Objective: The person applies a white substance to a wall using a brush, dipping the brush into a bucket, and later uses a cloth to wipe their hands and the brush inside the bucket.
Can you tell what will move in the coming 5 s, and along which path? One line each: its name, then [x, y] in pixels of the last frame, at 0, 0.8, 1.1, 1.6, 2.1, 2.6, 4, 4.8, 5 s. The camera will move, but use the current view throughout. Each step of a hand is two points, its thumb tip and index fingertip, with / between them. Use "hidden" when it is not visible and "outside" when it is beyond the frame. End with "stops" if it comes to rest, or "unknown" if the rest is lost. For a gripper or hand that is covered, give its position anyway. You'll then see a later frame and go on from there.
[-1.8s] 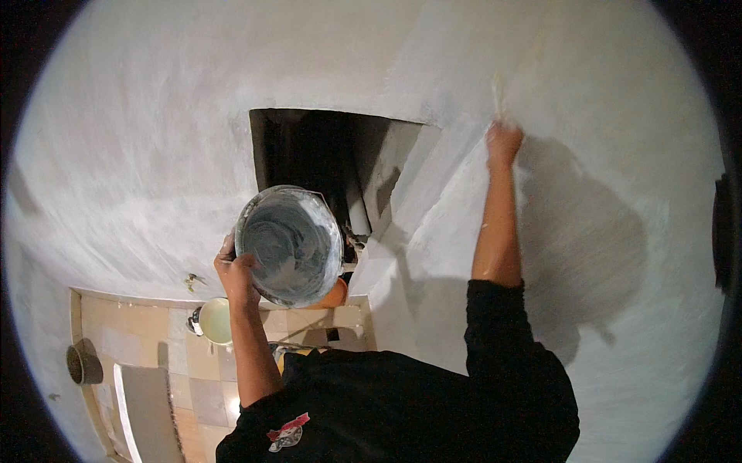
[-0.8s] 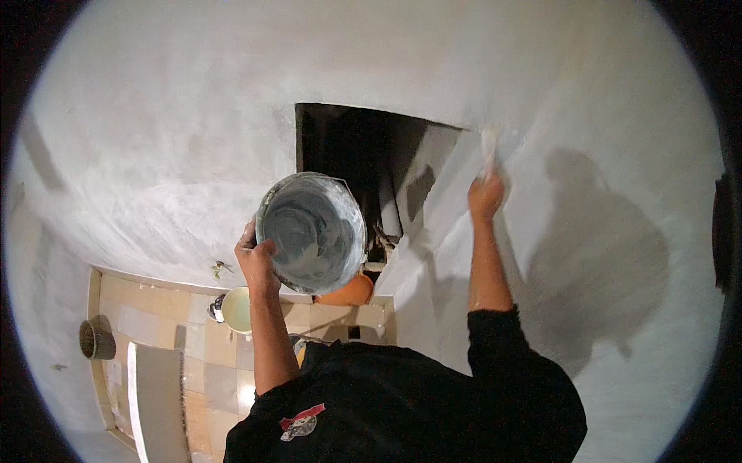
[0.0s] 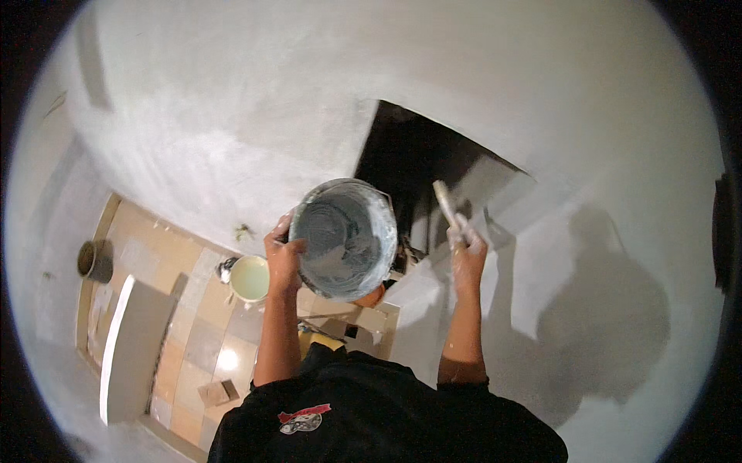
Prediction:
gray paint-stained bucket: [343, 240] [323, 205] [316, 202] [316, 204] [348, 207] [362, 227] [359, 244] stops
paintbrush with red-tipped handle: [449, 208] [327, 206] [308, 219] [310, 234] [359, 210] [400, 245] [543, 171] [591, 132] [512, 166]
left hand: [303, 247]/[303, 214] [298, 232]/[292, 190] [292, 229]/[284, 186] [285, 234]/[281, 194] [302, 229]/[304, 185] [302, 236]/[312, 188] [311, 234]/[327, 185] [307, 237]/[318, 187] [313, 235]/[325, 185]
right hand: [454, 229]/[459, 218] [339, 211]/[334, 199] [315, 229]/[305, 218] [315, 246]/[311, 233] [383, 210]/[378, 207] [421, 259]/[416, 249] [541, 204]/[544, 198] [571, 162]/[593, 143] [498, 204]/[507, 177]

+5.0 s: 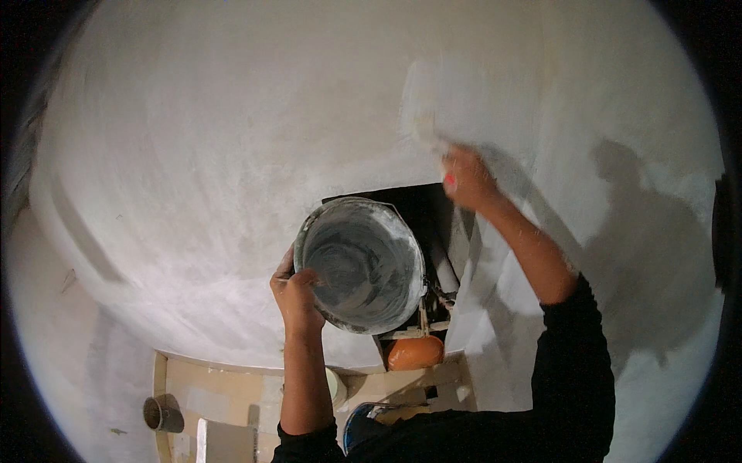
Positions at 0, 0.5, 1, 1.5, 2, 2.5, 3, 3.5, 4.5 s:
gray paint-stained bucket: [359, 265] [361, 263] [368, 258] [368, 259] [364, 262] [374, 254] [342, 273] [373, 255] [361, 256]
paintbrush with red-tipped handle: [436, 144] [491, 65] [502, 122] [455, 191] [484, 152] [515, 138] [409, 174] [484, 72] [419, 144]
left hand: [316, 275]/[309, 238] [316, 277]/[309, 241] [325, 277]/[313, 241] [322, 280]/[307, 244] [324, 286]/[303, 248] [327, 277]/[313, 241] [304, 294]/[286, 265] [324, 277]/[309, 247] [313, 285]/[299, 250]
right hand: [449, 177]/[439, 153] [493, 86]/[500, 67] [496, 125]/[498, 107] [466, 203]/[464, 193] [477, 177]/[481, 159] [520, 154]/[521, 147] [414, 192]/[411, 175] [486, 99]/[488, 81] [441, 158]/[429, 150]

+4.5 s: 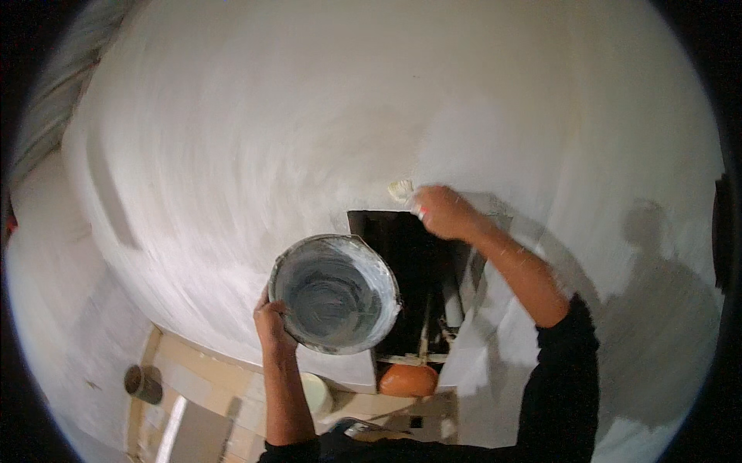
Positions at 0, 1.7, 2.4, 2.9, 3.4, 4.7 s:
gray paint-stained bucket: [334, 293] [322, 317] [317, 289] [323, 280] [335, 272] [304, 308]
paintbrush with red-tipped handle: [409, 198] [444, 197] [444, 211] [428, 187] [446, 156] [406, 191]
left hand: [286, 308]/[283, 276] [275, 306]/[280, 270] [308, 227]/[333, 209] [307, 219]/[332, 203] [314, 215]/[331, 199] [265, 321]/[260, 312]
right hand: [428, 214]/[419, 205] [445, 225]/[445, 214] [455, 235]/[451, 220] [436, 220]/[434, 203] [445, 190]/[450, 172] [403, 216]/[404, 198]

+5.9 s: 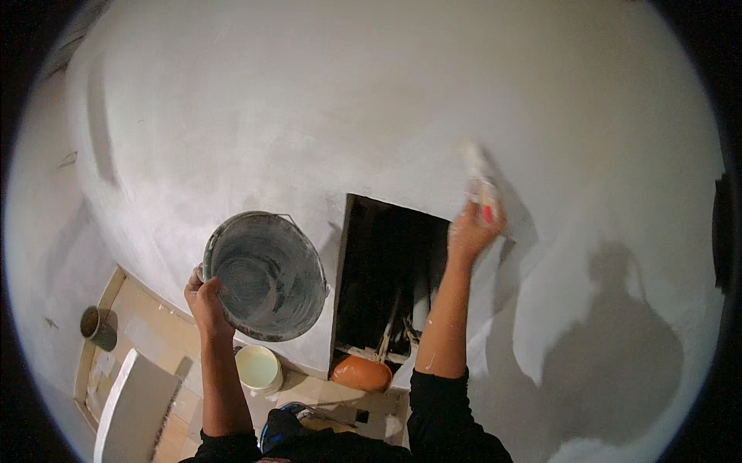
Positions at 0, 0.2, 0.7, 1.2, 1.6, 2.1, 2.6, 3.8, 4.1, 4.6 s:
gray paint-stained bucket: [264, 275] [255, 279] [287, 273] [371, 320] [366, 320] [328, 304] [311, 297] [307, 292] [315, 291] [319, 294]
paintbrush with red-tipped handle: [481, 183] [453, 185] [379, 237] [380, 314] [348, 311] [359, 296] [377, 305] [404, 198] [504, 162] [524, 146]
left hand: [221, 284]/[219, 278] [216, 290]/[214, 282] [245, 282]/[244, 268] [330, 331]/[317, 319] [330, 333]/[317, 325] [288, 309]/[279, 302] [276, 305]/[261, 302] [263, 302]/[262, 289] stops
right hand: [468, 194]/[477, 191] [435, 198]/[441, 188] [383, 247]/[381, 239] [382, 324]/[383, 312] [349, 324]/[346, 316] [375, 302]/[377, 295] [389, 307]/[388, 304] [416, 209]/[415, 194] [483, 187]/[493, 171] [497, 165]/[509, 152]

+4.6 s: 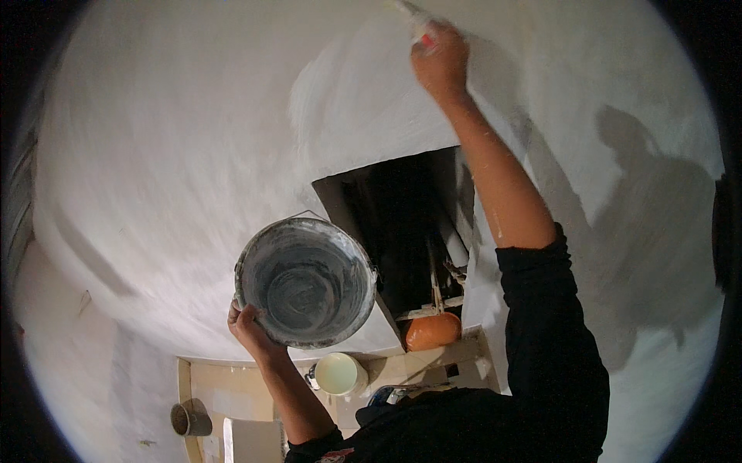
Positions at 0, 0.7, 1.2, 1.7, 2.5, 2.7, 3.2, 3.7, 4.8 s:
gray paint-stained bucket: [305, 282] [300, 284] [296, 284] [293, 289] [285, 288] [288, 286] [281, 287] [267, 294] [270, 292]
paintbrush with red-tipped handle: [417, 23] [358, 101] [389, 73] [372, 48] [327, 121] [312, 183] [318, 173] [315, 140] [357, 63]
left hand: [255, 311]/[252, 300] [256, 309]/[251, 297] [257, 309]/[251, 311] [254, 312]/[250, 307] [251, 313]/[246, 315] [249, 314]/[245, 314] [244, 315]/[237, 307] [238, 324]/[233, 321] [245, 319]/[239, 315]
right hand: [404, 57]/[408, 39] [363, 119]/[362, 110] [389, 102]/[391, 82] [375, 71]/[374, 52] [340, 144]/[335, 133] [329, 184]/[327, 182] [325, 188]/[322, 182] [328, 163]/[324, 155] [359, 86]/[359, 77]

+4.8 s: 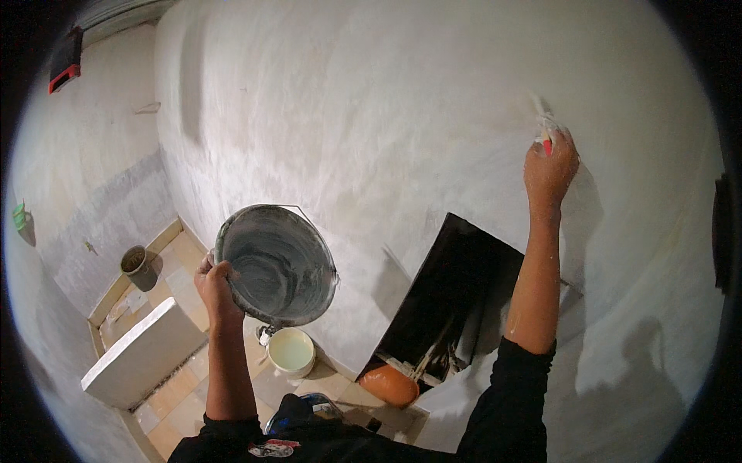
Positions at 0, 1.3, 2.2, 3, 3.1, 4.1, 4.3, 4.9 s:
gray paint-stained bucket: [276, 265] [346, 311] [339, 319] [360, 330] [360, 319] [354, 278] [358, 273] [359, 267]
paintbrush with red-tipped handle: [544, 122] [488, 365] [358, 319] [347, 322] [355, 313] [505, 187] [497, 190] [532, 199]
left hand: [231, 268]/[230, 260] [291, 279]/[288, 267] [297, 304]/[294, 286] [304, 313]/[301, 298] [306, 294]/[302, 283] [313, 274]/[301, 273] [316, 276]/[310, 267] [316, 269]/[314, 261]
right hand: [529, 147]/[535, 137] [493, 389]/[506, 374] [354, 336]/[359, 324] [355, 323]/[355, 318] [377, 324]/[374, 317] [497, 211]/[503, 202] [479, 217]/[488, 195] [522, 219]/[533, 207]

